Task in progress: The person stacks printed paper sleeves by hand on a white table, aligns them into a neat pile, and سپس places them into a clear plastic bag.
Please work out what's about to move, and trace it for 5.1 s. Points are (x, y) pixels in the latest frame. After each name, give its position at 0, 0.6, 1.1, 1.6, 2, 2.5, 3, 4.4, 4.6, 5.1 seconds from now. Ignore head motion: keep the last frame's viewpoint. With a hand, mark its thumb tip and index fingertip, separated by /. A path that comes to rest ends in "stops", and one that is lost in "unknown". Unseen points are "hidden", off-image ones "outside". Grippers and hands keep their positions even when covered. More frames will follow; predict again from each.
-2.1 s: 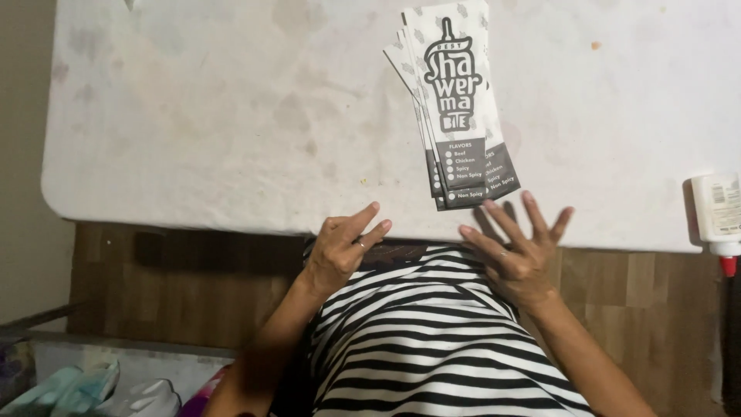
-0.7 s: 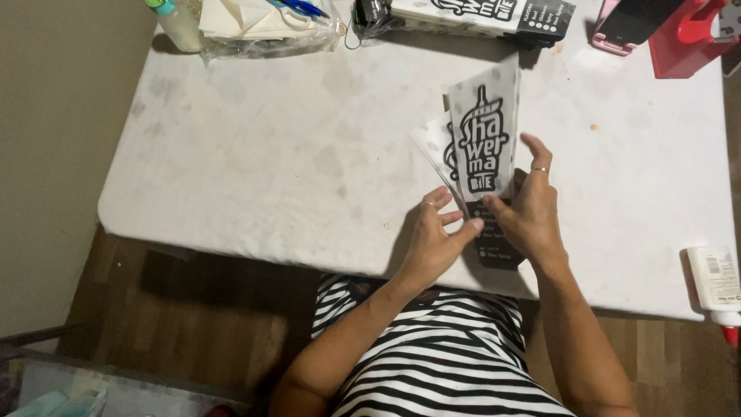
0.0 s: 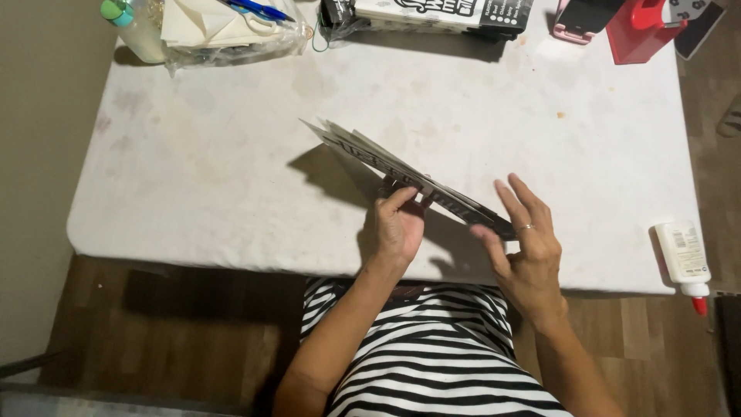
thin stack of printed paper sleeves: (411, 180) (437, 211) (458, 205) (447, 207) (449, 210) (450, 209) stops
left hand: (416, 191)/(407, 185) (360, 215)/(335, 153) (415, 211)/(403, 154) (410, 203)/(400, 158) (413, 207)/(401, 165) (413, 205)/(403, 165) (408, 197)/(400, 167) (417, 207)/(409, 169) (416, 207)/(409, 168) (411, 205)/(407, 167)
right hand: (475, 226)/(498, 183) (497, 223)/(508, 206) (592, 216)/(565, 182) (559, 225)/(557, 216) (567, 221)/(566, 216) (556, 229)/(557, 224) (566, 227)/(564, 224) (561, 221)/(561, 217) (571, 219)/(567, 207) (572, 230)/(562, 197)

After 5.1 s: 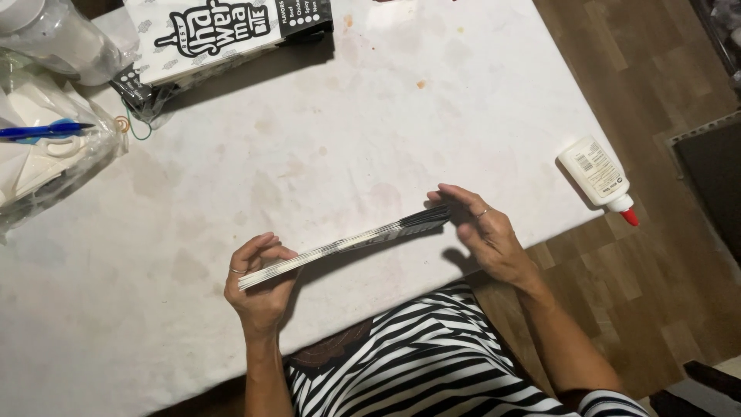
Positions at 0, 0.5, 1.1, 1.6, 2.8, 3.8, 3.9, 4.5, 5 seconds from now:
thin stack of printed paper sleeves: (345, 247) (347, 244) (347, 253) (339, 326) (301, 392) (361, 264) (326, 213) (237, 19) (239, 24)
left hand: (302, 262)/(271, 235) (308, 263)/(270, 233) (298, 265)/(273, 244) (435, 363)/(385, 309) (415, 387)/(416, 399) (283, 290)/(261, 298) (218, 227)/(204, 246) (200, 30)/outside (219, 47)/(194, 5)
right hand: (456, 226)/(439, 187) (435, 236)/(444, 179) (441, 234)/(439, 229) (426, 314)/(437, 283) (412, 389)/(400, 381) (449, 203)/(456, 178) (419, 148)/(434, 136) outside outside

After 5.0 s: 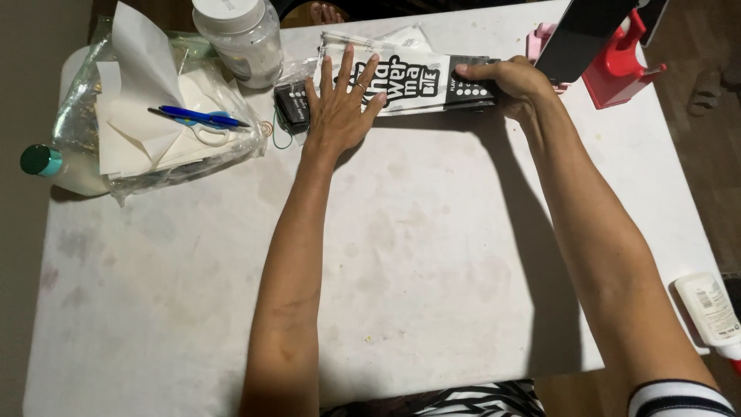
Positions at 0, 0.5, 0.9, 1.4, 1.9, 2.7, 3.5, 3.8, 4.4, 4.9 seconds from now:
thick stack of printed paper sleeves: (411, 97) (415, 84) (422, 165) (440, 269) (448, 270) (446, 270) (448, 267) (447, 265) (472, 273) (543, 306)
left hand: (382, 95)/(375, 55) (382, 94)/(375, 53) (311, 218)/(255, 101) (383, 302)/(350, 230) (387, 309)/(351, 237) (348, 253)/(358, 249) (403, 297)/(365, 234) (402, 285)/(366, 235) (415, 364)/(373, 223) (504, 279)/(529, 257)
right hand: (455, 72)/(465, 70) (455, 74)/(477, 64) (521, 192)/(536, 163) (492, 290)/(509, 227) (438, 357)/(460, 242) (432, 351)/(450, 222) (471, 321)/(495, 211) (469, 307)/(490, 210) (540, 266)/(541, 257) (609, 280)/(606, 287)

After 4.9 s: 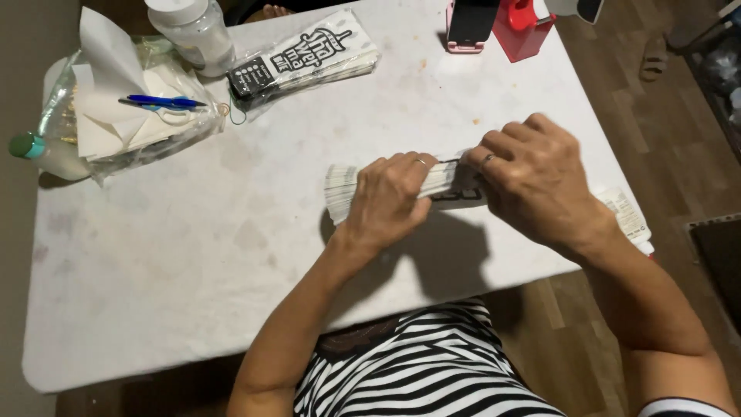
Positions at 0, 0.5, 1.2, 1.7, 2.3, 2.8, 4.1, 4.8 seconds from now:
thick stack of printed paper sleeves: (426, 185) (425, 190) (417, 191) (417, 179) (427, 211) (427, 216) (427, 187) (420, 189)
left hand: (415, 188)/(430, 164) (418, 216)/(412, 204) (431, 215)/(380, 161) (420, 210)/(387, 171) (410, 219)/(402, 198) (414, 224)/(407, 210) (416, 218)/(406, 203) (436, 235)/(415, 204)
right hand: (473, 156)/(474, 163) (431, 229)/(445, 161) (416, 223)/(414, 218) (422, 200)/(420, 181) (437, 197)/(442, 183) (431, 212)/(442, 195) (420, 180)/(429, 159) (416, 219)/(425, 182)

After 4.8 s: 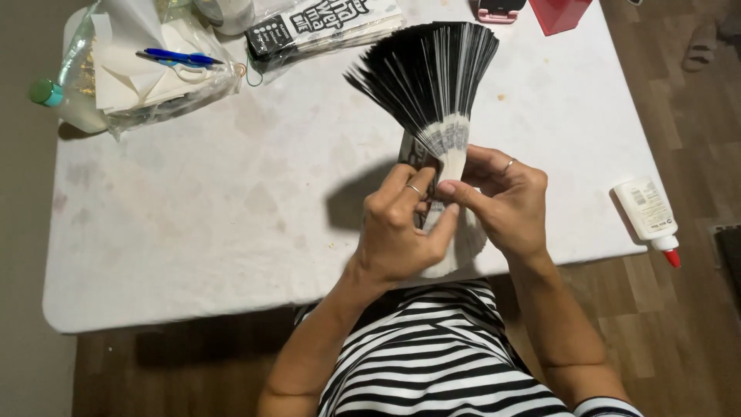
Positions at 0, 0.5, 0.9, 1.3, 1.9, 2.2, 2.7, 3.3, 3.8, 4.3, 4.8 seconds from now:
thick stack of printed paper sleeves: (442, 156) (430, 158) (425, 159) (420, 159) (422, 155) (422, 158) (418, 152) (408, 161) (420, 152) (408, 134) (416, 138)
left hand: (455, 205)/(437, 170) (440, 194)/(423, 167) (434, 195)/(418, 168) (434, 194)/(409, 166) (425, 184)/(410, 164) (423, 183)/(413, 167) (392, 179)/(392, 156) (377, 162)/(388, 143) (391, 177)/(385, 147) (411, 174)/(372, 125) (421, 187)/(374, 131)
right hand: (435, 189)/(449, 151) (435, 180)/(440, 155) (435, 180)/(438, 156) (434, 178)/(436, 155) (428, 173)/(435, 139) (431, 171)/(437, 141) (450, 161)/(459, 131) (425, 157)/(429, 127) (426, 171)/(427, 143) (411, 177)/(410, 180) (425, 216)/(419, 100)

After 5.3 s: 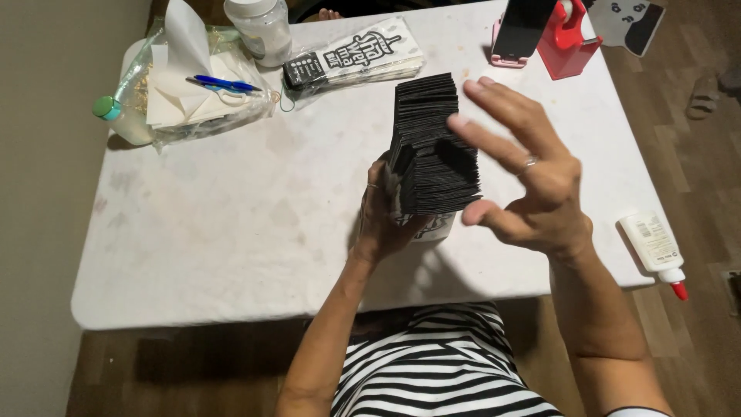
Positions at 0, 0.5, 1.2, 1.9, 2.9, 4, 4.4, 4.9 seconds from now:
thick stack of printed paper sleeves: (432, 166) (431, 174) (418, 206) (435, 215) (436, 209) (429, 220) (431, 221) (421, 215)
left hand: (431, 210)/(396, 157) (433, 207)/(398, 159) (433, 214)/(398, 173) (401, 185)/(404, 151) (391, 183)/(391, 158) (396, 214)/(388, 185) (385, 224)/(384, 195) (356, 242)/(345, 190)
right hand: (464, 222)/(456, 121) (436, 240)/(467, 120) (441, 216)/(433, 201) (430, 203)/(445, 202) (406, 235)/(433, 174) (465, 233)/(461, 193) (470, 233)/(468, 197) (482, 240)/(490, 184)

